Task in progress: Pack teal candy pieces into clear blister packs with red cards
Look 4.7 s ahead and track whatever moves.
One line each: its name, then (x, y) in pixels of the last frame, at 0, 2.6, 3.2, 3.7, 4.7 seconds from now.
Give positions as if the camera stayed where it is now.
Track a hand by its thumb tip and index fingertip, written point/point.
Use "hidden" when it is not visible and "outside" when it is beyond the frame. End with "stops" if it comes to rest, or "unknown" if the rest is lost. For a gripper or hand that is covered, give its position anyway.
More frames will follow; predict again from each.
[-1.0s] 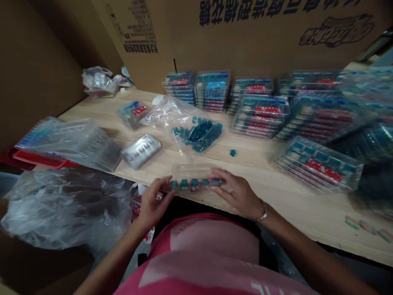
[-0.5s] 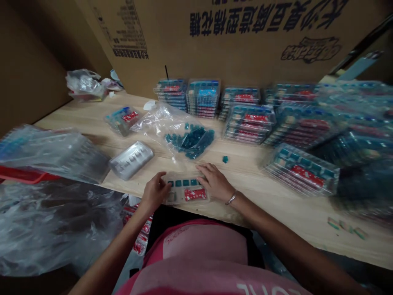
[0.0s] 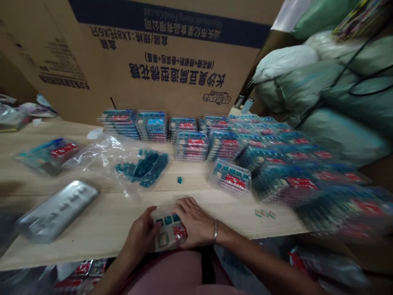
clear blister pack with red card: (171, 230) (222, 173) stops
clear blister pack with red card and blue pen: (50, 152) (54, 153) (43, 141) (153, 214) (164, 214)
left hand: (157, 222)/(155, 210) (52, 164)/(50, 166) (39, 149)/(41, 153) (145, 231)/(143, 225) unknown
right hand: (177, 253)/(171, 217) (152, 176)/(149, 173) (163, 176)/(160, 178) (166, 216)/(160, 215) (149, 175)/(144, 175)

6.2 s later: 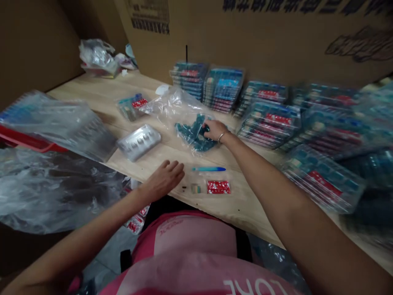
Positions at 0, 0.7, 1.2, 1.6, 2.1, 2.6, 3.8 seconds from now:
teal candy piece: hidden (242, 140) (249, 164) (216, 172) (183, 171) (182, 149) (183, 154)
left hand: (178, 174)/(180, 173) (173, 179)/(173, 180) (174, 163)/(177, 163) (209, 179)/(207, 173) (181, 174)/(180, 175) (167, 172)/(168, 172) (214, 161)/(217, 162)
right hand: (206, 133)/(202, 127) (230, 144)/(226, 139) (248, 168)/(242, 166) (214, 178)/(212, 176) (182, 179)/(186, 176) (185, 153)/(185, 152) (238, 165)/(233, 162)

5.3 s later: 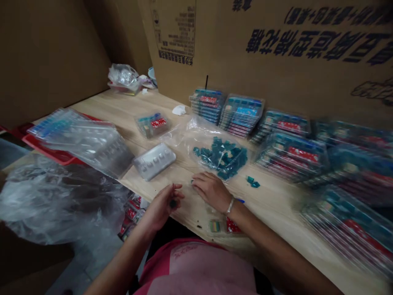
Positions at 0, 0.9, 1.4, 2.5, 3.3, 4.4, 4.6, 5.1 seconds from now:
teal candy piece: (174, 203) (199, 204) (194, 207) (189, 184) stops
teal candy piece: hidden hidden hidden (258, 191) (226, 213) (200, 221) (200, 221) (182, 192)
left hand: (177, 183)/(181, 186) (201, 208)/(197, 202) (190, 202)/(189, 209) (211, 199)/(212, 200) (207, 240)/(205, 236) (202, 229)/(203, 219) (198, 223)/(201, 216) (181, 199)/(179, 187)
right hand: (193, 188)/(190, 190) (202, 210)/(206, 210) (195, 208)/(194, 207) (258, 192)/(253, 190) (229, 215)/(230, 211) (207, 226)/(205, 230) (205, 221)/(205, 225) (185, 197)/(187, 195)

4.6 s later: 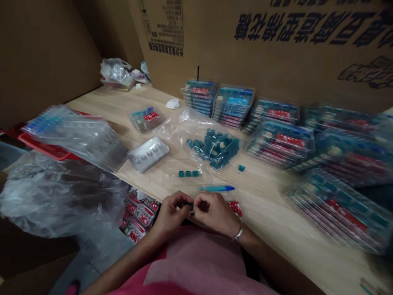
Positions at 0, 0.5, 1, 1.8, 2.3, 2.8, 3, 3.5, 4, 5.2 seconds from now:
clear blister pack with red card and blue pen: (220, 201) (220, 201) (220, 201) (220, 201) (220, 201) (220, 201) (220, 201) (220, 203) (227, 205) (236, 196)
clear five-slot insert tray: (184, 175) (183, 174) (181, 174) (182, 175) (180, 176) (180, 177) (178, 179) (180, 195) (234, 219) (223, 176)
teal candy piece: (195, 174) (195, 174) (195, 174) (195, 174) (195, 174) (193, 174) (192, 175) (198, 190) (257, 222) hidden
teal candy piece: (189, 174) (189, 174) (189, 174) (189, 174) (187, 175) (185, 175) (185, 176) (187, 190) (242, 216) hidden
teal candy piece: (181, 174) (181, 174) (181, 174) (181, 174) (181, 174) (181, 174) (178, 178) (179, 195) (235, 219) hidden
teal candy piece: (191, 207) (174, 182) (175, 175) (175, 175) (175, 175) (175, 175) (171, 180) (169, 197) (219, 213) hidden
teal candy piece: (241, 168) (241, 168) (241, 168) (178, 193) (167, 176) (167, 178) (163, 182) (160, 202) (210, 215) hidden
left hand: (189, 208)/(192, 202) (173, 188)/(172, 177) (172, 178)/(173, 173) (176, 189)/(177, 194) (164, 183)/(166, 177) (166, 185)/(165, 178) (166, 204)/(166, 193) (161, 213)/(163, 217) (199, 226)/(206, 223) (213, 185)/(205, 162)
right hand: (196, 207)/(196, 210) (177, 186)/(178, 184) (212, 169)/(211, 171) (181, 195)/(179, 193) (168, 177)/(168, 177) (180, 176)/(176, 174) (229, 184)/(224, 183) (223, 210)/(222, 192) (264, 227)/(261, 220) (250, 212)/(257, 197)

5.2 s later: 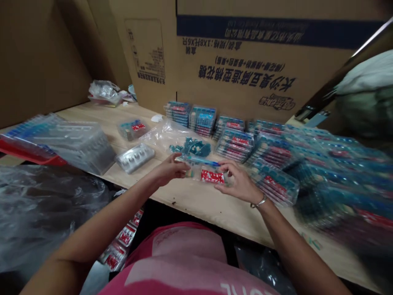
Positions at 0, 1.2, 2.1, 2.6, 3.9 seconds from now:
clear blister pack with red card and blue pen: (204, 172) (211, 159) (202, 192) (203, 191) (238, 182)
clear five-slot insert tray: (196, 163) (206, 150) (231, 179) (203, 188) (240, 176)
left hand: (190, 167)/(184, 155) (189, 153)/(192, 138) (219, 173)/(223, 170) (190, 185)/(190, 178) (198, 186)/(199, 174)
right hand: (216, 185)/(219, 174) (245, 165)/(241, 162) (237, 196)/(238, 199) (221, 184)/(218, 182) (240, 196)/(243, 170)

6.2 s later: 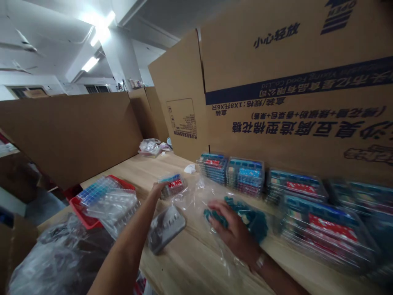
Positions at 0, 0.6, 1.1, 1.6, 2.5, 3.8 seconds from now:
small stack of blister packs with red cards: hidden (169, 177) (270, 284) outside outside outside
clear blister pack with red card and blue pen: hidden (168, 174) (271, 281) outside (303, 287) (202, 280)
right hand: (211, 216)/(206, 207) (171, 172)/(178, 170) (296, 280)/(294, 257) outside outside outside/(283, 267)

